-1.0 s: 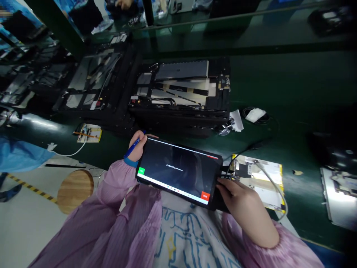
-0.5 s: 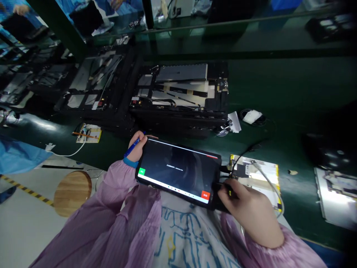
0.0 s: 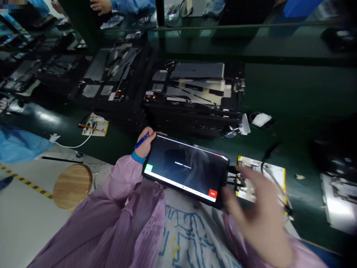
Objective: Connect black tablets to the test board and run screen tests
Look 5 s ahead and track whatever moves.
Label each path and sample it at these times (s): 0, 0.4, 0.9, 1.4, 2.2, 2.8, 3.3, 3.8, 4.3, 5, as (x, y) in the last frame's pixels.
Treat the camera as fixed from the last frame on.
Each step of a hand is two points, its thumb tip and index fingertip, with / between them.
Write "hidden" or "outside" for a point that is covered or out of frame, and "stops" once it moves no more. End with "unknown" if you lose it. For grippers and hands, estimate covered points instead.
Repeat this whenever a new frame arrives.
blue pen: (143, 139) (143, 143) (143, 143) (141, 142) (138, 140) (138, 142) (138, 139) (139, 137) (139, 134) (137, 133)
right hand: (229, 192)/(243, 167) (152, 196)/(143, 176) (196, 197)/(195, 186) (197, 196)/(208, 184) (195, 193)/(215, 184) (192, 190)/(215, 179) (202, 191)/(226, 179) (214, 198)/(232, 181) (213, 196)/(230, 181) (269, 180)/(276, 170)

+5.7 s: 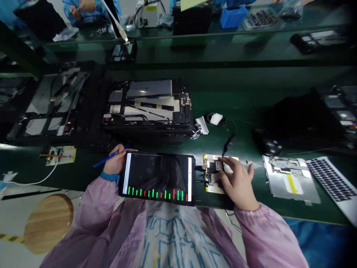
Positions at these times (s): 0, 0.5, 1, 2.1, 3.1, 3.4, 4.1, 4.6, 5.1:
black tablet: (158, 177) (158, 179) (158, 178) (157, 177) (157, 181) (164, 195) (164, 180) stops
blue pen: (108, 158) (107, 159) (106, 158) (106, 157) (97, 174) (68, 220) (105, 210) (135, 200) (165, 199)
blue pen cap: hidden hidden hidden hidden hidden hidden (135, 198) (183, 190) (189, 187)
left hand: (127, 152)/(120, 153) (125, 153)/(119, 154) (125, 154)/(119, 154) (125, 153)/(119, 153) (122, 163)/(110, 164) (97, 197)/(73, 206) (113, 207)/(131, 188) (154, 194)/(153, 194) (182, 201)/(179, 202)
right hand: (223, 171)/(222, 160) (213, 176)/(205, 173) (214, 176)/(206, 175) (212, 175)/(209, 176) (199, 188)/(200, 181) (207, 197)/(201, 193) (174, 185)/(173, 169) (184, 190)/(179, 190) (196, 140)/(194, 138)

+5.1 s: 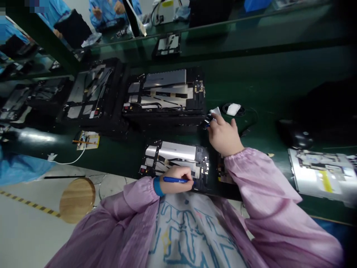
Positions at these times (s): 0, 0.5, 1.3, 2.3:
blue pen: (176, 180) (171, 176) (178, 184) (172, 172)
left hand: (192, 183)/(188, 184) (190, 180)/(186, 179) (192, 187)/(191, 185) (189, 176)/(183, 174)
right hand: (208, 129)/(206, 127) (202, 173)/(196, 172) (202, 173)/(197, 172) (199, 176)/(194, 175)

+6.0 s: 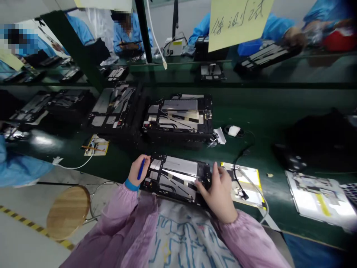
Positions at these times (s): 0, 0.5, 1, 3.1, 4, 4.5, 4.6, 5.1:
black tablet: (177, 179) (178, 178) (176, 177) (186, 181) (218, 171) stops
blue pen: (141, 169) (142, 166) (142, 163) (129, 173) (232, 174) (220, 174) stops
left hand: (150, 159)/(150, 161) (152, 160)/(150, 162) (153, 161)/(147, 159) (139, 165)/(133, 164) (234, 171)/(233, 170) (222, 169)/(221, 171) stops
right hand: (194, 181)/(210, 161) (192, 180)/(190, 177) (205, 184)/(196, 185) (214, 177)/(202, 166) (244, 177)/(241, 171) (229, 184)/(230, 176) stops

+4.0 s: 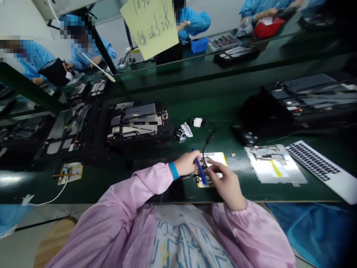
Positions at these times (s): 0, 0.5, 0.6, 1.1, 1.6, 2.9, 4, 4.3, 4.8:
blue pen: (200, 167) (191, 170) (192, 170) (192, 171) (193, 170) (190, 177) stops
left hand: (201, 164)/(199, 163) (192, 164)/(192, 166) (192, 165)/(192, 167) (193, 166)/(193, 167) (194, 166)/(194, 167) (193, 171)/(190, 173) stops
right hand: (207, 168)/(206, 162) (199, 177)/(199, 169) (199, 177)/(199, 169) (199, 178)/(199, 168) (198, 177)/(195, 167) (210, 172)/(209, 173) (203, 181)/(198, 171) stops

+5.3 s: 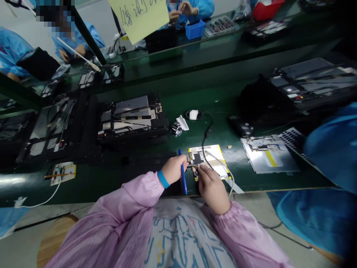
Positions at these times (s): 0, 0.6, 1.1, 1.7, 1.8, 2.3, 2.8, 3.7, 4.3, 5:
black tablet: (150, 169) (150, 169) (150, 169) (150, 169) (150, 169) (150, 169) (150, 169) (138, 181) (136, 184) (136, 186)
blue pen: (183, 173) (185, 173) (184, 173) (185, 174) (184, 174) (181, 174) (119, 170) (116, 167) (115, 168) (117, 171)
left hand: (187, 163)/(183, 168) (188, 164)/(185, 169) (188, 164)/(186, 169) (187, 164)/(185, 169) (187, 164)/(185, 169) (188, 166)/(180, 169) (123, 165)/(118, 166) (120, 162)/(114, 165) (121, 158)/(117, 164) (123, 160)/(119, 166)
right hand: (202, 178)/(195, 166) (199, 178)/(194, 164) (200, 178)/(195, 165) (199, 178)/(195, 165) (200, 178)/(195, 165) (202, 178)/(194, 165) (203, 166)/(200, 163) (198, 163)/(198, 154) (166, 182)/(162, 171) (144, 199)/(140, 196)

